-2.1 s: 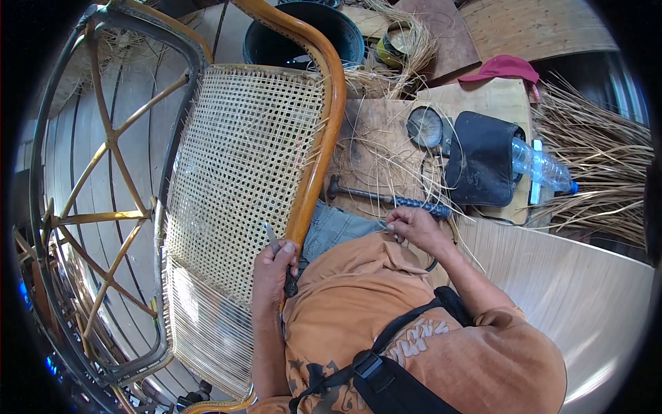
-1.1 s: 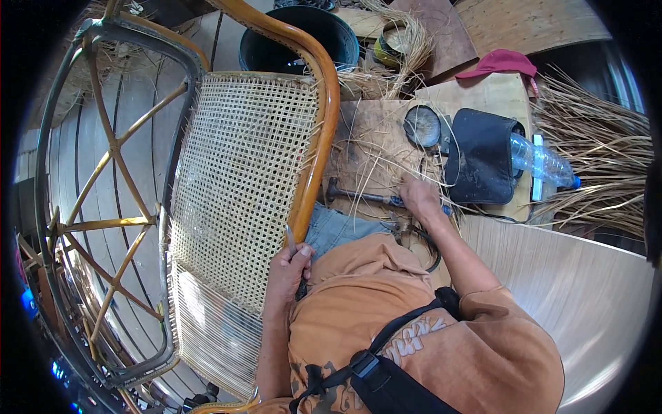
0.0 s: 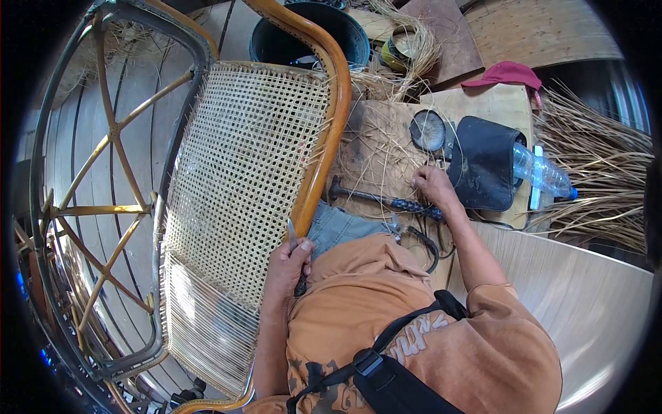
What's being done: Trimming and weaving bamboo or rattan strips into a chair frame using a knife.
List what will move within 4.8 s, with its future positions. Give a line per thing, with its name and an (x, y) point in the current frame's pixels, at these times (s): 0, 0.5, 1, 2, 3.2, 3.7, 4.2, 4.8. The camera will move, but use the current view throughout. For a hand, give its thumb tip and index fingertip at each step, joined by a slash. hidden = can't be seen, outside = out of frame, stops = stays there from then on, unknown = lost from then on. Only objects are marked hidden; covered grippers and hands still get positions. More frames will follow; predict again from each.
small knife with dark handle: (295, 250) (295, 251) (290, 247) (181, 250) (171, 247) (168, 246) (166, 239) (152, 258)
thin rattan strip: (418, 178) (388, 136) (407, 141) (188, 227) (178, 239) (173, 236) (168, 226) (171, 224)
left hand: (307, 243)/(313, 248) (307, 243)/(313, 247) (305, 242)/(312, 242) (184, 247)/(195, 246) (172, 254)/(176, 255) (163, 251)/(168, 254) (165, 246)/(167, 248) (163, 245)/(166, 240)
right hand: (412, 183)/(414, 183) (384, 127)/(385, 125) (385, 95)/(388, 87) (189, 198)/(188, 196) (189, 237)/(189, 234) (174, 225)/(176, 224) (172, 215)/(176, 214) (175, 215)/(181, 213)

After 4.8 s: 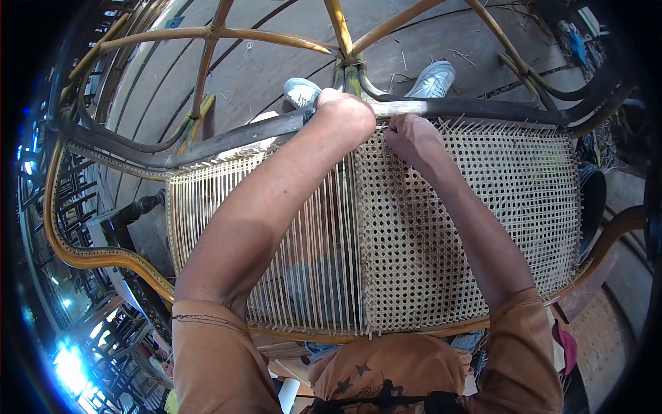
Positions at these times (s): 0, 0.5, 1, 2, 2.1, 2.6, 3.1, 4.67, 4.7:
small knife with dark handle: (309, 114) (324, 101) (318, 100) (319, 89) (308, 88) (310, 89) (321, 86) (298, 132) (296, 129)
thin rattan strip: (381, 127) hidden hidden (375, 124) (365, 129) (369, 128) hidden hidden hidden
left hand: (349, 132)/(352, 127) (356, 134)/(359, 124) (353, 130)/(353, 123) (347, 126)/(344, 126) (347, 130)/(343, 134) stops

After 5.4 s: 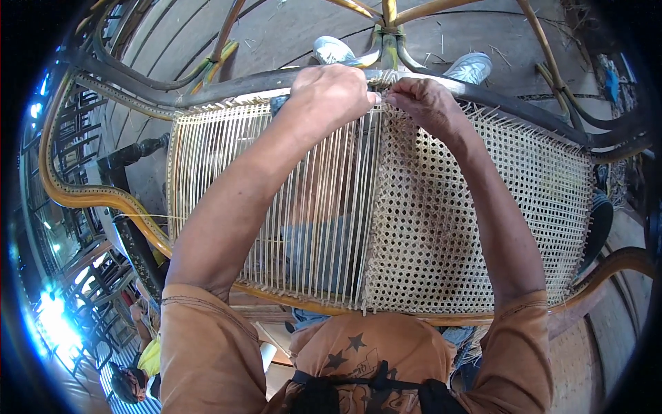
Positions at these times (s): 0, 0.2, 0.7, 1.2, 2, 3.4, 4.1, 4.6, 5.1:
small knife with dark handle: (281, 103) (306, 104) (328, 83) (325, 82) (330, 77) hidden (379, 90) (376, 94) (369, 113)
thin rattan strip: (379, 95) (394, 96) hidden hidden hidden (380, 96) (386, 99) (387, 101) (404, 81)
left hand: (374, 97)/(345, 100) (365, 107)/(360, 104) (372, 105)/(372, 100) (369, 105)/(368, 103) (371, 107)/(374, 104) (348, 117)/(343, 116) (372, 107)/(366, 107) (367, 112)/(364, 123) (367, 132)/(359, 144)
right hand: (392, 99)/(392, 100) (403, 109)/(405, 109) (412, 110)/(417, 110) (412, 105)/(415, 107) (412, 112)/(410, 102) (416, 102)/(406, 91) (410, 109)/(391, 104) (407, 113)/(395, 101) (423, 76)/(419, 70)

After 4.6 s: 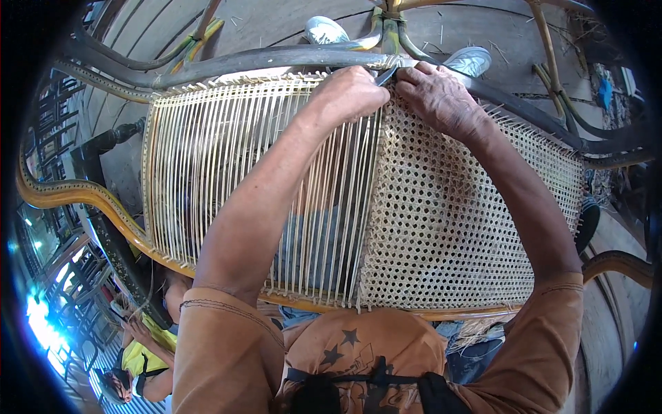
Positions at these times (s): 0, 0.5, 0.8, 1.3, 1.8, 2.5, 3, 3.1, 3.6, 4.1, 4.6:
small knife with dark handle: (381, 79) (371, 98) (356, 96) (374, 97) (373, 94) (371, 95) (377, 114) (376, 113) (312, 126) (343, 138) (349, 89)
thin rattan strip: (391, 87) (411, 69) (402, 81) (403, 84) (397, 80) (386, 86) (378, 100) (376, 99) (373, 96) (380, 99) (378, 88)
left hand: (370, 97)/(365, 108) (368, 119)/(358, 131) (360, 112)/(352, 124) (374, 108)/(362, 114) (372, 105)/(366, 112) (370, 103)/(368, 93) (377, 119)/(376, 105) (377, 117)/(377, 104) (331, 124)/(334, 111) (352, 134)/(355, 122) (359, 96)/(357, 99)
right hand: (411, 101)/(399, 89) (432, 66)/(428, 59) (439, 96)/(432, 82) (428, 89)/(425, 79) (416, 80)/(408, 68) (393, 95)/(390, 84) (392, 105)/(388, 97) (396, 108)/(387, 98) (406, 106)/(398, 102) (399, 108)/(394, 101) (403, 96)/(400, 90)

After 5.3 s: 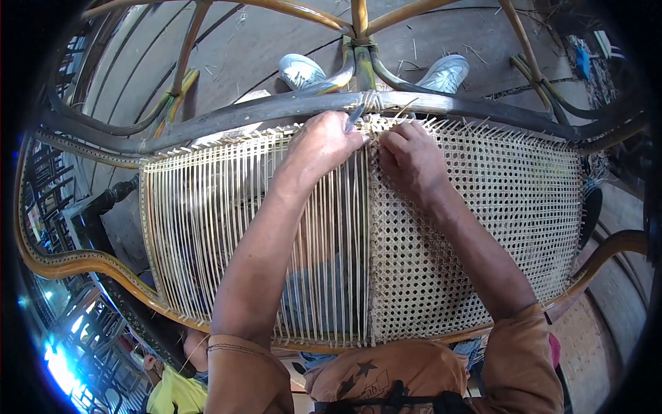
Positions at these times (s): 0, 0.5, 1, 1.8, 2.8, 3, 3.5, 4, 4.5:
small knife with dark handle: (353, 118) (349, 125) (346, 135) (349, 126) (359, 122) (356, 123) (330, 181) (430, 173) (420, 145)
thin rattan strip: (372, 137) (376, 143) (385, 114) (388, 113) (392, 103) (392, 102) (409, 107) hidden hidden
left hand: (360, 137)/(344, 138) (363, 144)/(343, 144) (356, 149)/(349, 143) (354, 139)/(336, 146) (364, 146)/(349, 155) (365, 147)/(349, 155) (315, 118)/(351, 137) (418, 149)/(446, 159) (402, 128)/(435, 122)
right hand: (385, 152)/(383, 145) (393, 140)/(395, 134) (398, 112)/(402, 110) (402, 108)/(406, 109) (407, 107)/(408, 104) (408, 104)/(410, 101) (419, 114)/(421, 111) (437, 190)/(429, 161) (423, 148)/(433, 145)

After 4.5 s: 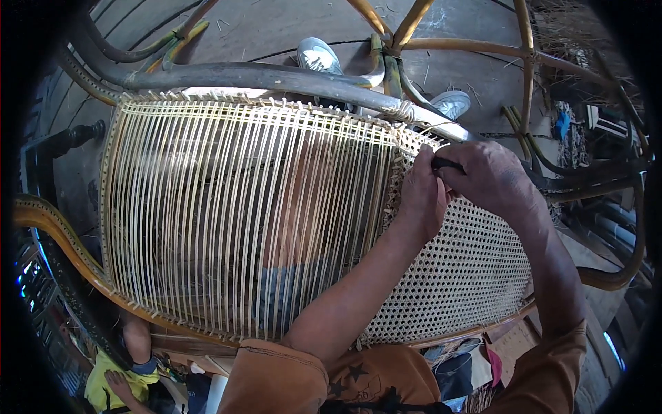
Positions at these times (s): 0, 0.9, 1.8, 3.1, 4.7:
small knife with dark handle: (443, 164) (421, 153) (422, 175) hidden hidden
black-handled cutting pliers: hidden hidden hidden (412, 352) (419, 367)
left hand: (425, 144)/(453, 148) (417, 135)/(446, 129) (411, 155)/(442, 170) (395, 344)/(387, 341) (401, 373)/(410, 360)
right hand: (447, 168)/(452, 166) (439, 149)/(437, 148) (426, 188)/(429, 174) (408, 357)/(416, 349) (417, 376)/(417, 371)

